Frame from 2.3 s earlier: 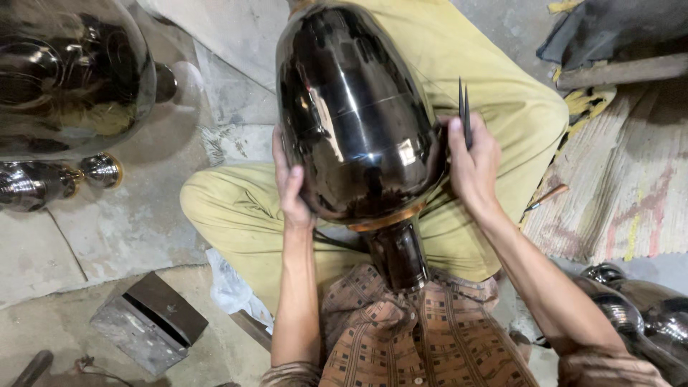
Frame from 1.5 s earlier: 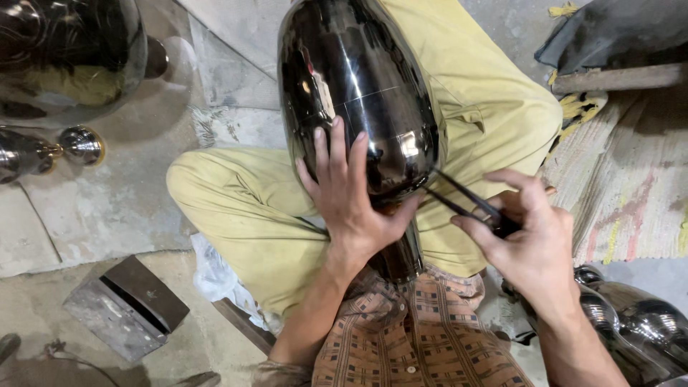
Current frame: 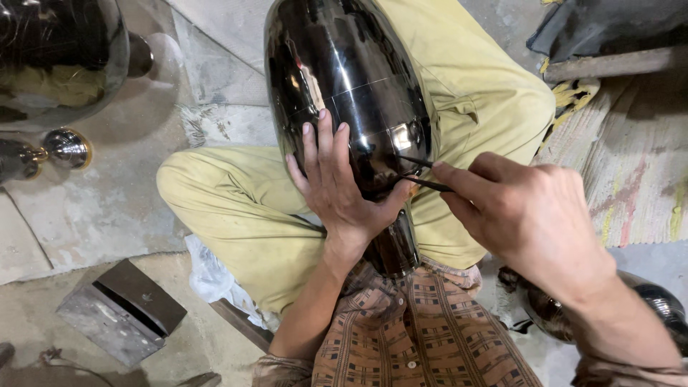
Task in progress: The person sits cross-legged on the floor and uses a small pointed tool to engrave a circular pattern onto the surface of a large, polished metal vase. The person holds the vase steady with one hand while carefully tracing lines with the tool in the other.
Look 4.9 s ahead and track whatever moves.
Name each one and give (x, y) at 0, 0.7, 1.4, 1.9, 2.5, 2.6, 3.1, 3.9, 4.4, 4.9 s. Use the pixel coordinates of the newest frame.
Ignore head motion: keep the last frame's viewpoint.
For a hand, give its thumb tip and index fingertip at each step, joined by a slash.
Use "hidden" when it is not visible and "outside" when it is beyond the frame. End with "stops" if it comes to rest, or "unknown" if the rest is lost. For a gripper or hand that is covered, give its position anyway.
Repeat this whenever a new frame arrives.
large dark polished metal vase: (349, 99) (344, 100) (334, 100) (330, 101) (341, 100) (344, 102) (355, 103) (355, 99) stops
black two-pronged divider tool: (434, 177) (432, 174) (407, 164) (406, 167) (422, 167) (433, 170) hidden hidden hidden (418, 144)
left hand: (411, 173)/(342, 125) (407, 173)/(339, 126) (392, 175)/(321, 132) (389, 176)/(319, 133) (394, 178)/(324, 131) (400, 185)/(325, 133) (394, 197)/(297, 134) (396, 195)/(298, 135) (397, 195)/(302, 135) (396, 195)/(305, 129)
right hand: (444, 191)/(442, 171) (438, 194)/(436, 163) (418, 175)/(401, 161) (412, 178)/(397, 151) (426, 185)/(423, 160) (429, 181)/(431, 155) (464, 139)/(458, 139) (465, 130)/(468, 130) (466, 129)/(477, 130) (468, 133)/(480, 132)

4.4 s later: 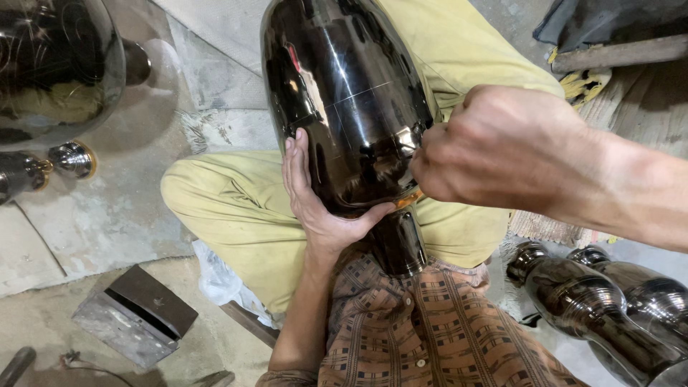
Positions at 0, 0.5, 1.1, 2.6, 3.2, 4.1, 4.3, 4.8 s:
black two-pronged divider tool: hidden (415, 153) (423, 168) (465, 127) (479, 199) (476, 203) stops
left hand: (396, 203)/(296, 147) (395, 203)/(300, 140) (392, 200)/(298, 145) (270, 168)/(269, 141) (429, 180)/(350, 128) (426, 185)/(346, 137) (427, 185)/(346, 135) unknown
right hand: (465, 138)/(477, 138) (467, 142)/(480, 141) (469, 168)/(456, 153) (451, 128)/(448, 111) (469, 213)/(488, 183) (473, 216)/(481, 191) stops

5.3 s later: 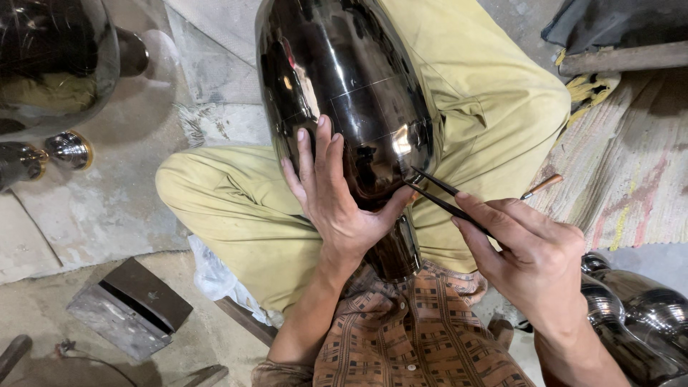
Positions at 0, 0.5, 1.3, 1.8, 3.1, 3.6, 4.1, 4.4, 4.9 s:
large dark polished metal vase: (346, 101) (342, 103) (336, 102) (332, 104) (324, 107) (323, 107) (327, 106) (338, 105) (342, 105)
black two-pronged divider tool: (456, 204) (430, 185) (431, 184) (415, 174) (406, 177) (403, 178) (414, 174) (431, 176) hidden
left hand: (415, 184)/(334, 135) (407, 181)/(329, 137) (405, 184)/(324, 138) (390, 191)/(300, 144) (390, 198)/(280, 144) (388, 197)/(279, 148) (385, 194)/(283, 146) (386, 193)/(289, 144) (382, 196)/(302, 143)
right hand: (459, 219)/(464, 193) (451, 204)/(438, 181) (447, 202)/(436, 174) (426, 192)/(447, 188) (414, 199)/(399, 173) (414, 199)/(406, 188) (426, 203)/(435, 195) (424, 191)/(431, 160) (479, 140)/(462, 133)

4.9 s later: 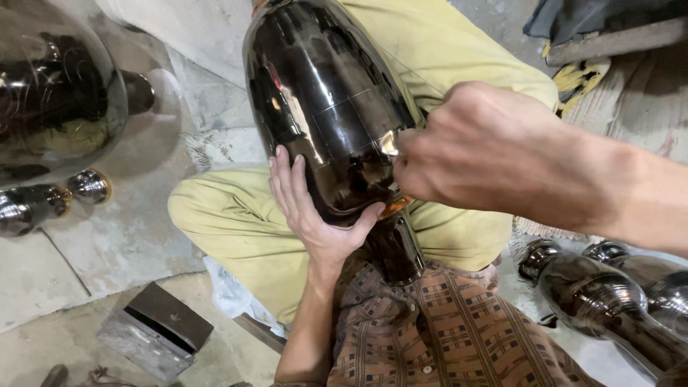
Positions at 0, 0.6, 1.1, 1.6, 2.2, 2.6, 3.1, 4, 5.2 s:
large dark polished metal vase: (333, 116) (334, 117) (334, 118) (336, 120) (342, 121) (348, 120) (340, 120) (342, 114) (336, 117)
black two-pronged divider tool: hidden hidden hidden (429, 125) (444, 110) (465, 133) (481, 177) (461, 205) (423, 184)
left hand: (380, 200)/(298, 156) (382, 201)/(298, 157) (379, 202)/(297, 156) (342, 193)/(283, 149) (270, 174)/(276, 144) (273, 166)/(286, 145) (387, 201)/(307, 156) (407, 187)/(326, 146) (403, 184)/(324, 147)
right hand: (466, 138)/(449, 133) (450, 150)/(456, 143) (446, 142)/(446, 142) (434, 140)/(404, 105) (438, 117)/(426, 110) (453, 132)/(439, 121) (467, 183)/(466, 164) (459, 217)/(463, 188) (436, 201)/(433, 175)

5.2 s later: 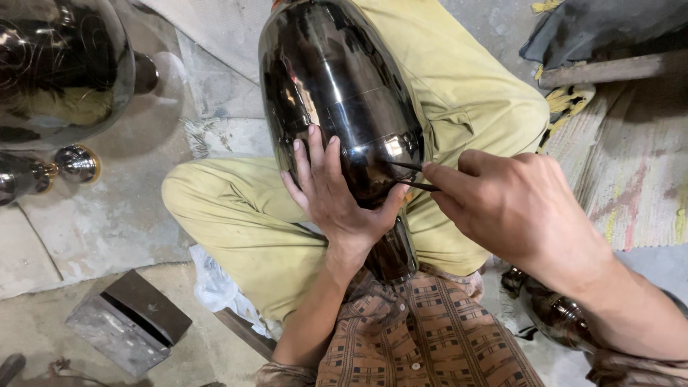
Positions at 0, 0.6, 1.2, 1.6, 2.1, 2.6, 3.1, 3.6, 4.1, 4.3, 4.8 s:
large dark polished metal vase: (344, 110) (342, 109) (335, 113) (324, 116) (325, 115) (326, 113) (336, 112) stops
black two-pronged divider tool: (424, 178) (428, 179) (396, 173) (385, 173) (391, 174) (396, 171) (416, 170) hidden hidden hidden hidden
left hand: (404, 179)/(331, 137) (403, 181)/(331, 138) (397, 183)/(322, 144) (393, 183)/(319, 143) (388, 183)/(319, 144) (390, 184)/(321, 144) (398, 184)/(339, 140) (391, 189)/(332, 146) stops
right hand: (435, 195)/(433, 170) (432, 198)/(435, 169) (404, 188)/(425, 196) (408, 189)/(416, 200) (400, 195)/(399, 195) (409, 189)/(414, 200) (439, 167)/(431, 158) (450, 140)/(459, 144) (440, 134)/(454, 144) (438, 136)/(452, 143) (443, 135)/(449, 143)

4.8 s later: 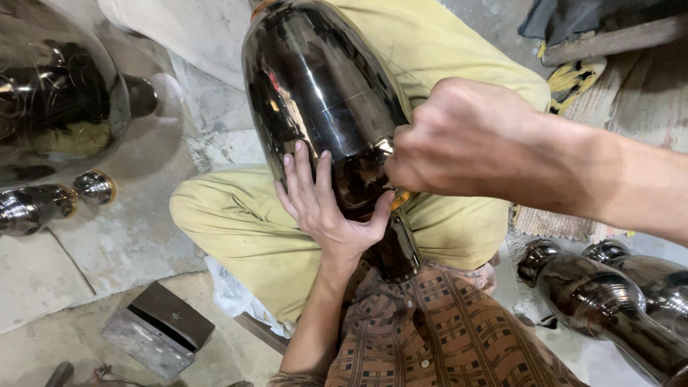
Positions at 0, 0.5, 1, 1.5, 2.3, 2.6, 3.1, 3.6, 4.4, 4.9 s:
large dark polished metal vase: (327, 118) (331, 115) (338, 112) (337, 114) (339, 120) (347, 117) (339, 123) (338, 121) (335, 120) (333, 121)
black two-pronged divider tool: hidden hidden (493, 161) (473, 191) (451, 118) (456, 145) (466, 191) (449, 208) (440, 206) (439, 207)
left hand: (384, 190)/(322, 152) (384, 186)/(320, 148) (388, 185)/(315, 146) (386, 186)/(317, 145) (270, 181)/(272, 145) (275, 171)/(297, 153) (330, 198)/(266, 155) (409, 182)/(326, 142) stops
right hand: (434, 132)/(440, 139) (407, 125)/(437, 140) (485, 168)/(491, 140) (472, 212)/(479, 178) (446, 146)/(439, 133) (456, 171)/(448, 151) (460, 204)/(464, 174) (445, 220)/(454, 194) (442, 220)/(448, 192) (442, 221)/(445, 194)

